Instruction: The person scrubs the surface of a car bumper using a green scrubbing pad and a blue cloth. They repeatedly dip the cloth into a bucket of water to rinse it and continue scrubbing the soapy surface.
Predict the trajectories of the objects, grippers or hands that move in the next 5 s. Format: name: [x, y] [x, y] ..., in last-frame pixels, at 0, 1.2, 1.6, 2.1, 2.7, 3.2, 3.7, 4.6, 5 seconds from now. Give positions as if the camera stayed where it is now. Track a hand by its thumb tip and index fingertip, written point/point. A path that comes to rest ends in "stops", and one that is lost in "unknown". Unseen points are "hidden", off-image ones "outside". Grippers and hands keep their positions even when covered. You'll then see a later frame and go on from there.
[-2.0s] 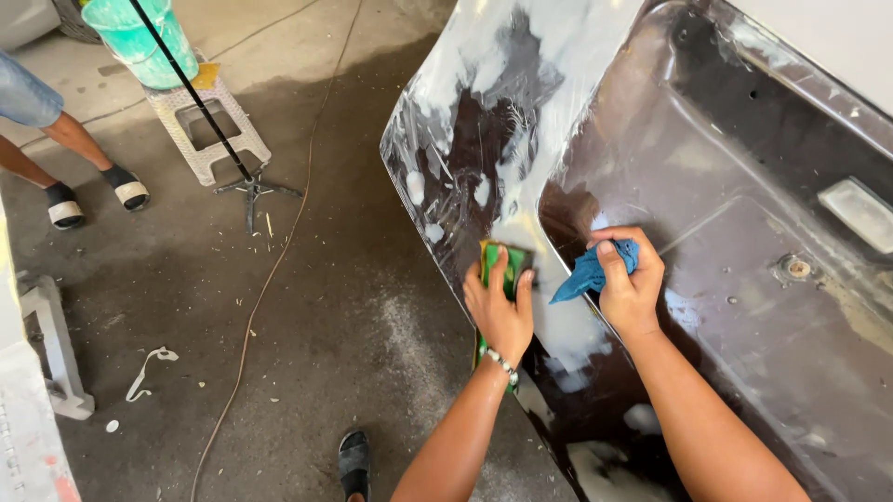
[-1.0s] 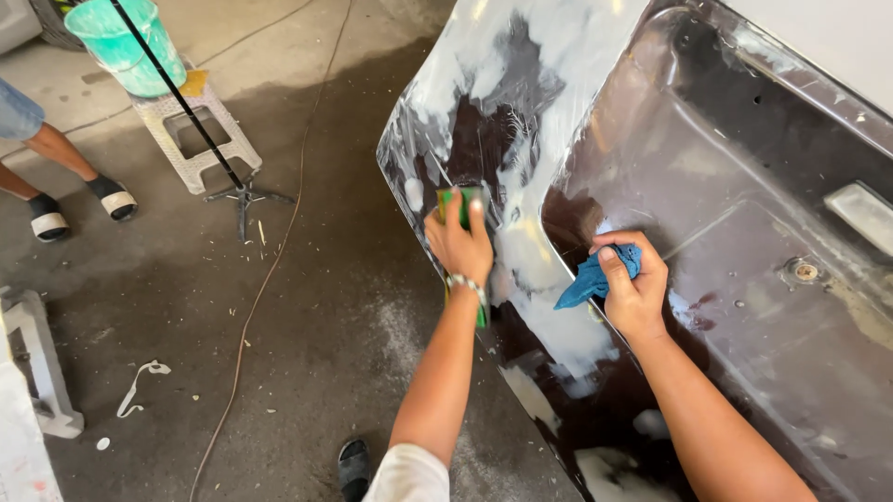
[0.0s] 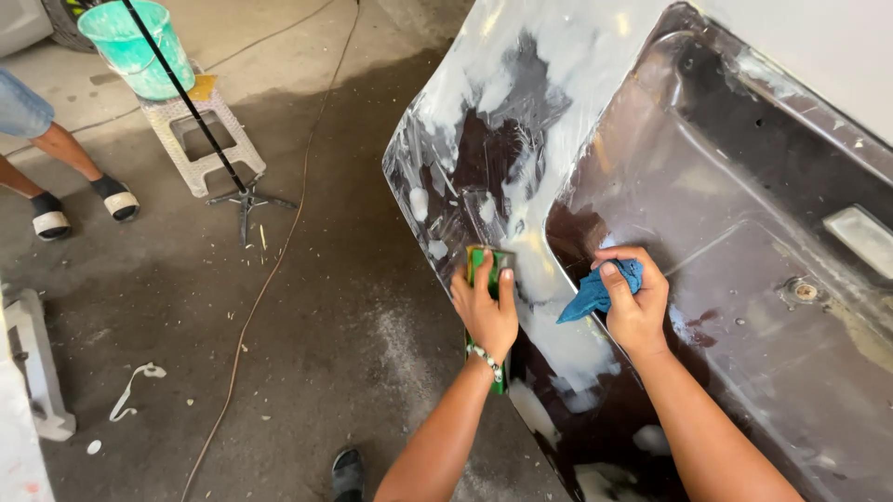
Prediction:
green sanding block: [488, 315] [490, 329] [490, 331] [471, 312] [473, 325] [490, 370] [475, 340] [468, 328] [479, 329]
left hand: [502, 265]/[482, 245] [503, 276]/[480, 255] [503, 276]/[482, 257] [495, 277]/[474, 257] [482, 276]/[458, 261] [498, 314]/[475, 297] [485, 297]/[462, 282] [482, 290]/[456, 278] [500, 293]/[473, 277]

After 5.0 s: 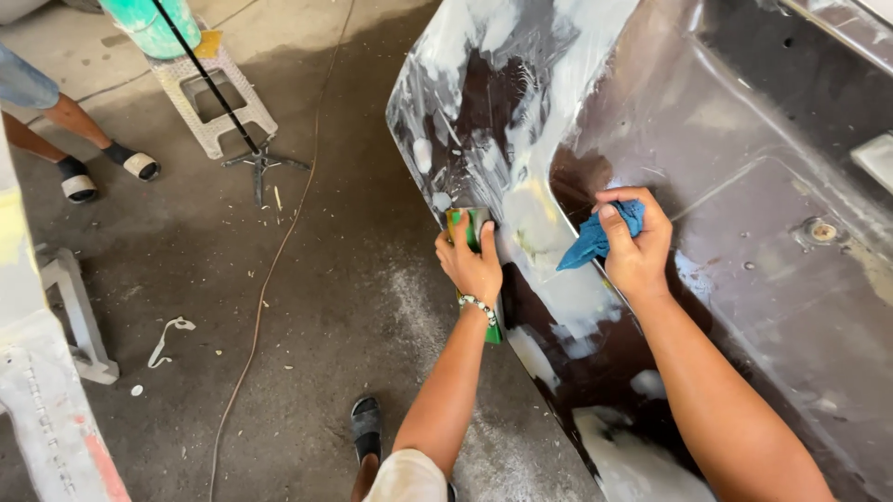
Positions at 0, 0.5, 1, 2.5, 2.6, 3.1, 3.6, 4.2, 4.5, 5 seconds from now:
green sanding block: [474, 272] [486, 284] [510, 317] [472, 227] [479, 246] [469, 238] [475, 282] [468, 302] [472, 309] [487, 309]
blue cloth: [599, 233] [599, 234] [596, 235] [587, 236] [589, 235] [555, 234] [548, 255] [480, 168] [537, 272] [590, 290]
left hand: [497, 237]/[470, 220] [508, 239]/[481, 220] [531, 268]/[500, 244] [498, 182]/[477, 169] [504, 199]/[481, 181] [493, 188]/[469, 171] [496, 246]/[471, 226] [474, 255]/[452, 240] [477, 258]/[457, 245] [496, 263]/[475, 246]
right hand: [605, 207]/[603, 198] [604, 208]/[601, 197] [599, 209]/[597, 199] [595, 209]/[593, 199] [594, 206]/[592, 196] [549, 219]/[546, 201] [542, 250]/[555, 243] [471, 170]/[470, 138] [531, 275]/[517, 246] [582, 290]/[562, 245]

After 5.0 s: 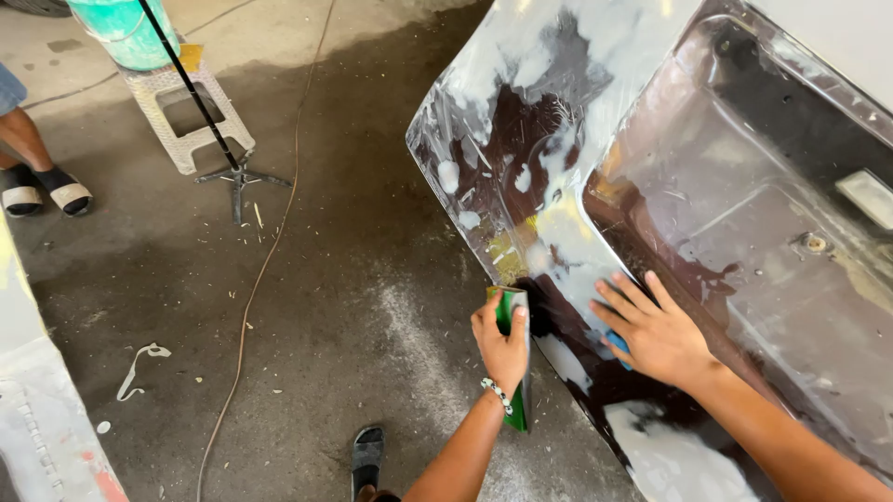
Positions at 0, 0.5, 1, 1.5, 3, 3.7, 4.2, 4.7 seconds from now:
green sanding block: [512, 356] [498, 368] [518, 367] [545, 368] [529, 347] [491, 296] [519, 343] [539, 365]
blue cloth: [615, 342] [499, 245] [631, 347] [613, 299] [606, 265] stops
left hand: [520, 311]/[497, 293] [508, 323]/[482, 302] [535, 331]/[496, 303] [572, 361]/[545, 327] [538, 295]/[510, 273] [514, 264]/[490, 244] [526, 291]/[500, 267] [546, 309]/[516, 286]
right hand: [608, 341]/[588, 298] [498, 253]/[487, 215] [620, 352]/[597, 304] [606, 275]/[599, 247] [595, 243]/[592, 215] stops

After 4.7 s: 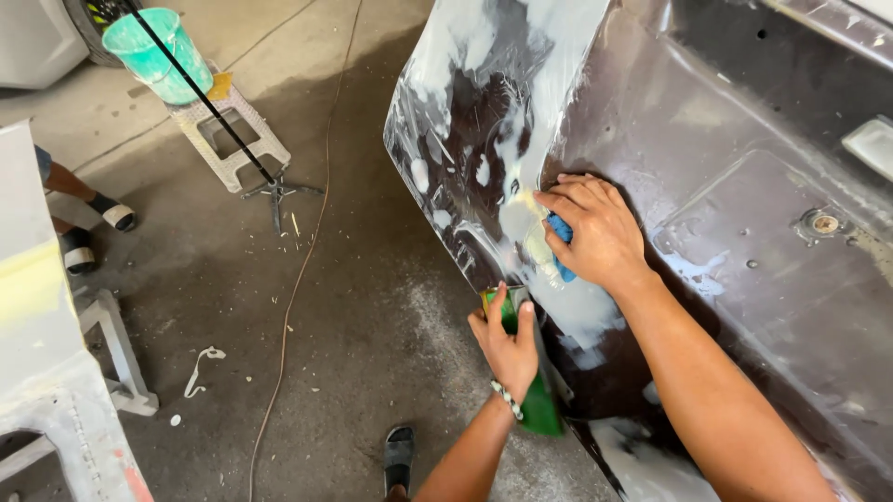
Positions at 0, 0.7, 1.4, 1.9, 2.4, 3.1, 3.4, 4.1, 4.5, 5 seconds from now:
green sanding block: [523, 358] [489, 292] [491, 282] [482, 257] [470, 252] [510, 312] [499, 289] [474, 245] [485, 263] [478, 254]
left hand: [526, 299]/[497, 278] [486, 242]/[459, 231] [483, 227]/[459, 217] [476, 208]/[450, 198] [465, 204]/[441, 196] [502, 246]/[475, 234] [485, 228]/[459, 219] [468, 195]/[443, 189] [477, 210]/[452, 202] [467, 203]/[443, 198]

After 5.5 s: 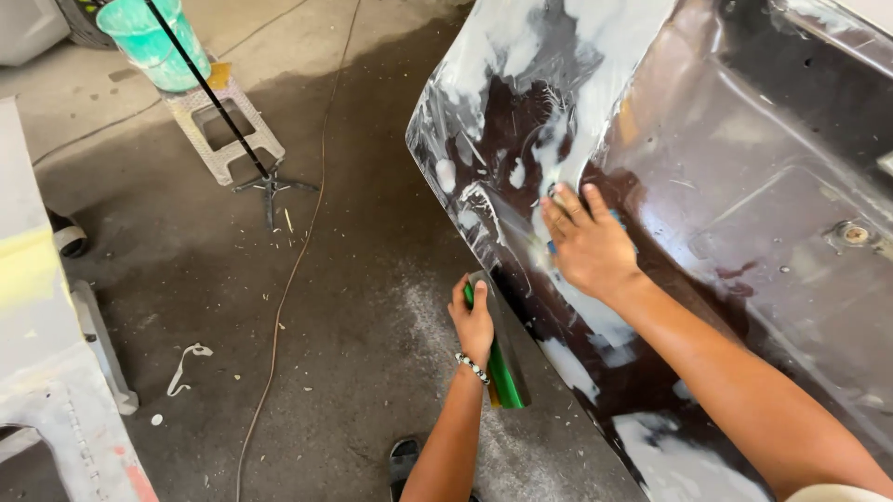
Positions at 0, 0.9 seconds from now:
green sanding block: [495, 343] [478, 340]
blue cloth: [551, 248] [556, 293]
left hand: [477, 283]/[464, 275] [448, 287]/[462, 291]
right hand: [552, 255]/[541, 206] [556, 297]/[543, 246]

